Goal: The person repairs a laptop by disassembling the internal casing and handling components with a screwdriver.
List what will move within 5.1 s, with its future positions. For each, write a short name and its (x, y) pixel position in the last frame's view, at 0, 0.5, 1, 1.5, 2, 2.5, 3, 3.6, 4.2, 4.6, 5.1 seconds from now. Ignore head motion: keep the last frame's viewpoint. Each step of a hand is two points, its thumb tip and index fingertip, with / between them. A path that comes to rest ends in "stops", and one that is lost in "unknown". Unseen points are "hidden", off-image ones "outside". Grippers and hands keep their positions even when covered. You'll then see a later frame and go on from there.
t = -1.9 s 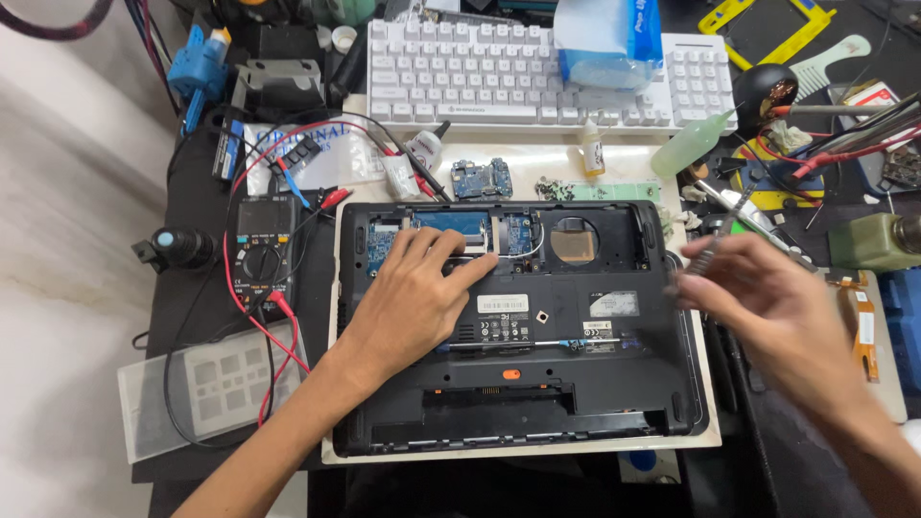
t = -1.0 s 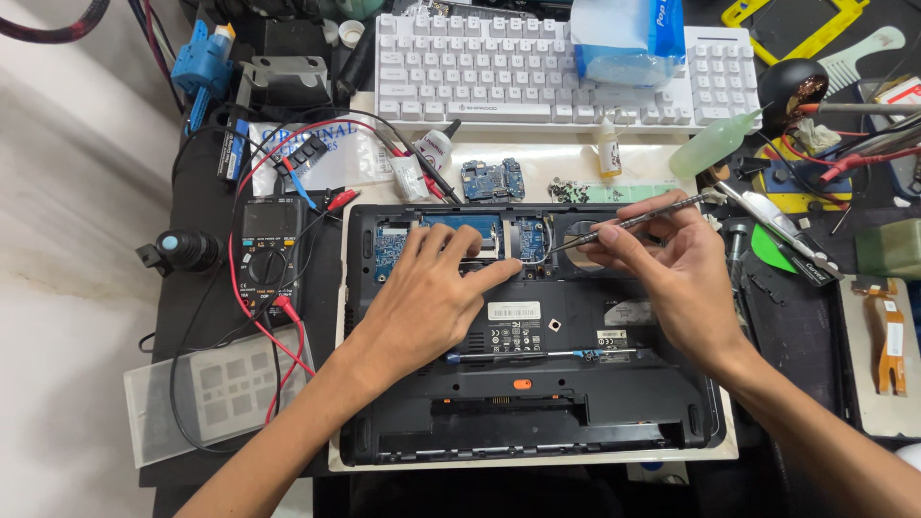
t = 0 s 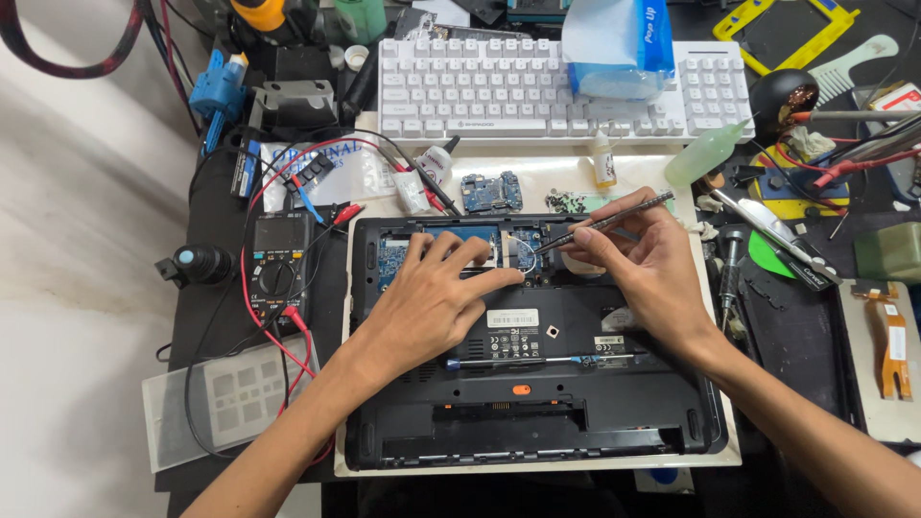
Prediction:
metal tweezers: (604, 223) (604, 220) (643, 208) (662, 315) (717, 379) (791, 426) (786, 420) (765, 403) (731, 384) (675, 360) (639, 348)
white computer mouse: hidden hidden outside outside outside outside (888, 388) (880, 377) (857, 395) (843, 389) (828, 389)
left hand: (480, 300)/(514, 277) (485, 303)/(519, 270) (484, 293)/(513, 269) (607, 329)/(624, 304) (683, 391)/(688, 372) (752, 433)/(761, 413) (751, 431)/(761, 411) (732, 416)/(736, 399) (693, 403)/(699, 379) (650, 385)/(651, 363) (611, 381)/(612, 354)
right hand: (584, 233)/(592, 221) (584, 234)/(592, 220) (611, 220)/(620, 202) (619, 328)/(646, 303) outside outside (824, 411)/(905, 341) (805, 394)/(836, 346) (798, 410)/(829, 362) (790, 405)/(818, 369) (794, 400)/(815, 372)

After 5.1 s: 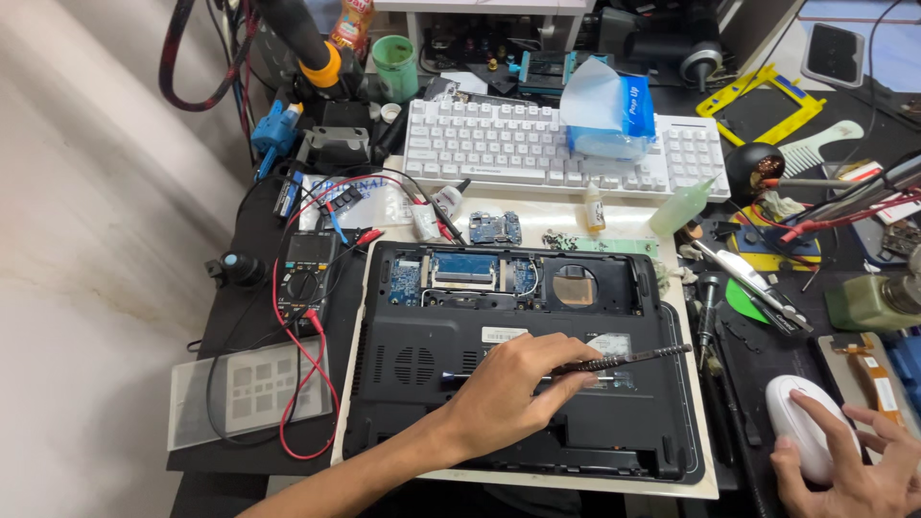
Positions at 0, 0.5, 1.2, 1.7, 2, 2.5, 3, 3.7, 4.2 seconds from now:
metal tweezers: (616, 360) (598, 356) (577, 346) (668, 390) (720, 322) (732, 311) hidden hidden (749, 332)
black screwdriver with blue cap: (458, 377) (458, 377) (458, 377) (458, 377) (542, 384) (506, 365) (514, 359) (555, 368) (550, 372)
left hand: (590, 387)/(593, 366) (573, 378)/(579, 361) (553, 371)/(560, 352) (630, 433)/(631, 401) (549, 376)/(545, 348) (508, 366)/(506, 355) (529, 364)/(525, 349) (528, 374)/(545, 349) (488, 323)/(481, 308)
right hand: (788, 445)/(805, 416) (791, 447)/(797, 411) (799, 438)/(860, 409) (669, 390)/(643, 372) (708, 332)/(685, 344) (725, 325)/(702, 305) (747, 300)/(756, 288) (651, 294)/(652, 280) (558, 281)/(547, 262)

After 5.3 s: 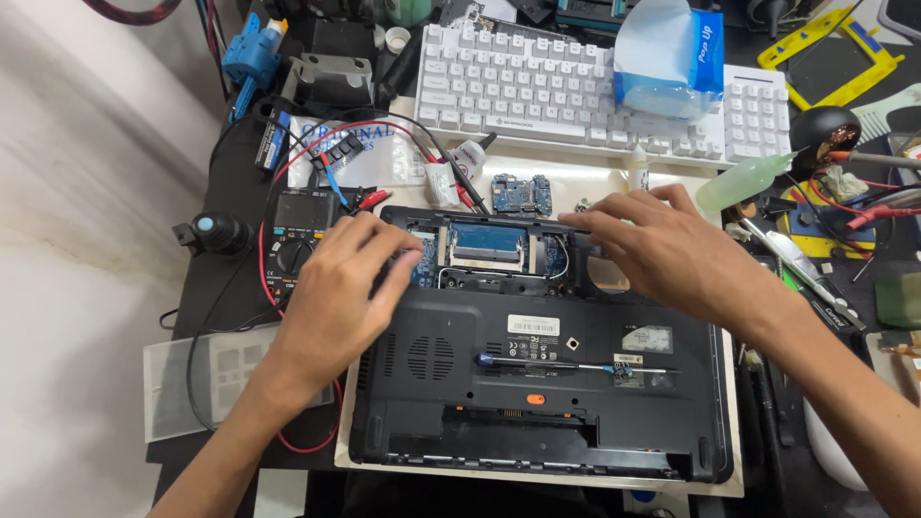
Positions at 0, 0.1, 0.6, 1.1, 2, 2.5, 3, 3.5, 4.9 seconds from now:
black screwdriver with blue cap: (570, 366) (570, 366) (570, 366) (570, 366) (570, 366) (570, 366) (570, 366) (570, 366) (642, 263)
left hand: (415, 258)/(412, 246) (394, 253)/(397, 243) (388, 233)/(378, 196) (407, 226)/(381, 199) (579, 205)/(564, 209) (566, 210)/(541, 201) (528, 222)/(522, 209) (523, 242)/(529, 211) (568, 345)/(568, 314)
right hand: (613, 254)/(567, 214) (614, 258)/(568, 218) (687, 234)/(677, 205) (679, 246)/(683, 229) (687, 244)/(685, 227) (686, 243)/(686, 227) (682, 251)/(683, 232) (718, 283)/(711, 256) (702, 249)/(702, 210)

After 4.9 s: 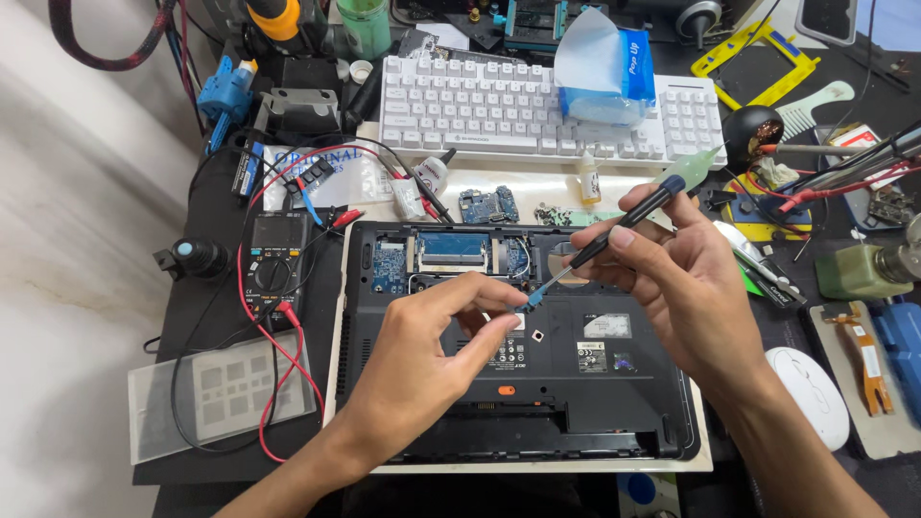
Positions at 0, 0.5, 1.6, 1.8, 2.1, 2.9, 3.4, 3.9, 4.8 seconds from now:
black screwdriver with blue cap: (587, 255) (593, 243) (655, 286) (633, 303) (737, 244) (727, 225) (734, 242) (706, 237) (701, 225)
left hand: (518, 328)/(517, 301) (497, 299)/(487, 284) (493, 300)/(493, 288) (517, 327)/(509, 287) (537, 350)/(522, 265) (524, 334)/(518, 265) (511, 324)/(508, 261) (511, 324)/(510, 272) (506, 321)/(508, 279)
right hand: (628, 233)/(628, 201) (647, 236)/(662, 206) (704, 275)/(760, 248) (697, 311)/(733, 259) (775, 233)/(782, 198) (773, 213)/(778, 182) (757, 225)/(798, 221) (713, 213)/(704, 209) (723, 221)/(698, 201)

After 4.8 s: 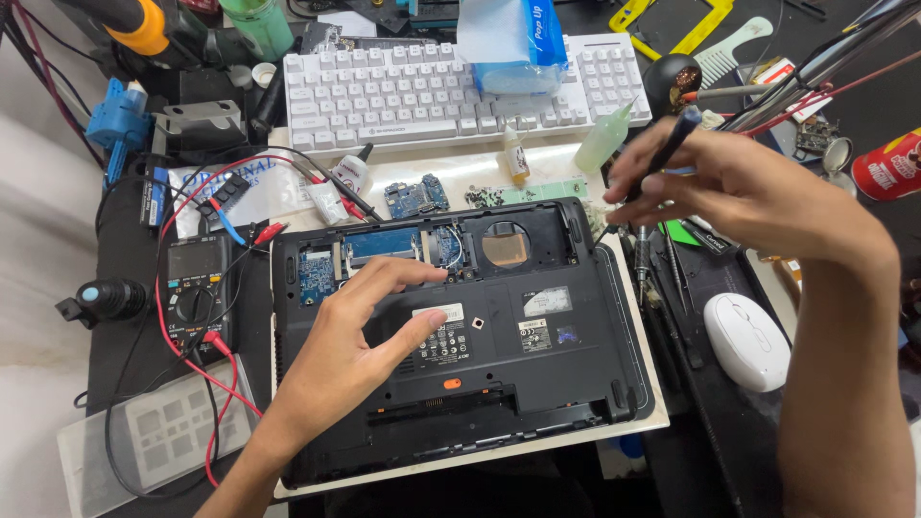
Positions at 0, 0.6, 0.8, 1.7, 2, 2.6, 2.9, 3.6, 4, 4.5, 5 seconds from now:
black screwdriver with blue cap: (635, 191) (640, 198) (652, 204) (580, 228) (519, 248) (499, 267) (491, 273) (490, 275) (471, 293) (465, 308) (476, 287)
left hand: (441, 319)/(440, 275) (438, 321)/(437, 277) (438, 321)/(437, 279) (427, 330)/(424, 285) (391, 327)/(417, 291) (406, 340)/(403, 305) (399, 337)/(401, 309) (399, 336)/(397, 308) (400, 323)/(384, 301) (385, 317)/(382, 293) (401, 323)/(389, 308)
right hand: (644, 186)/(620, 169) (630, 203)/(637, 179) (644, 196)/(655, 190) (630, 202)/(631, 161) (563, 209)/(558, 186) (555, 237)/(552, 214) (554, 241)/(564, 224) (549, 240)/(561, 232) (527, 290)/(555, 270) (506, 321)/(546, 298) (530, 279)/(555, 260)

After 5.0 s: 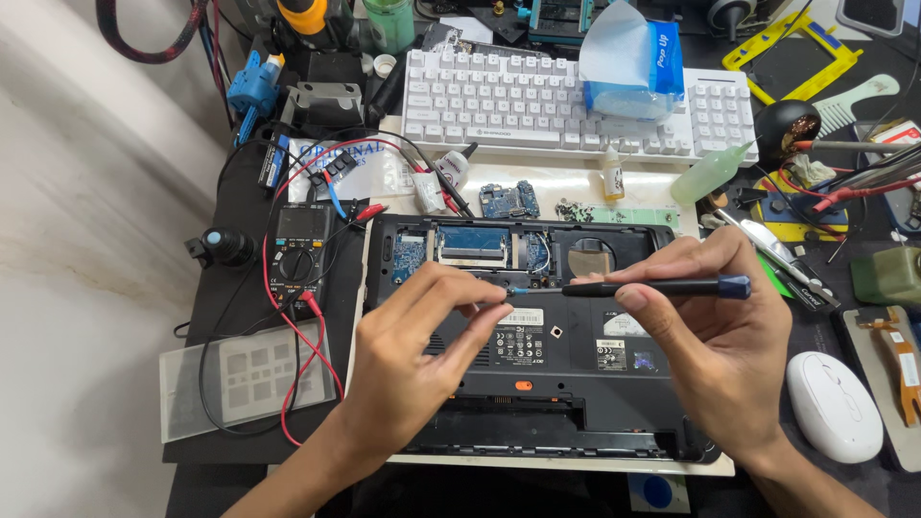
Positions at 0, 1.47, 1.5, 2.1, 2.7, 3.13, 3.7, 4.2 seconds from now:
black screwdriver with blue cap: (578, 291) (579, 286) (579, 285) (632, 279) (658, 281) (583, 288) (375, 228) (346, 216)
left hand: (500, 314)/(493, 298) (491, 319)/(493, 301) (491, 320)/(494, 301) (479, 293)/(482, 286) (483, 292)/(490, 283) (372, 248)/(383, 212) (342, 241)/(345, 207) (380, 263)/(355, 214)
right hand: (631, 292)/(661, 277) (635, 278)/(655, 260) (634, 278)/(656, 261) (689, 278)/(721, 249) (717, 260)/(762, 275) (625, 264)/(697, 217) (403, 220)/(407, 167) (335, 228)/(355, 171)

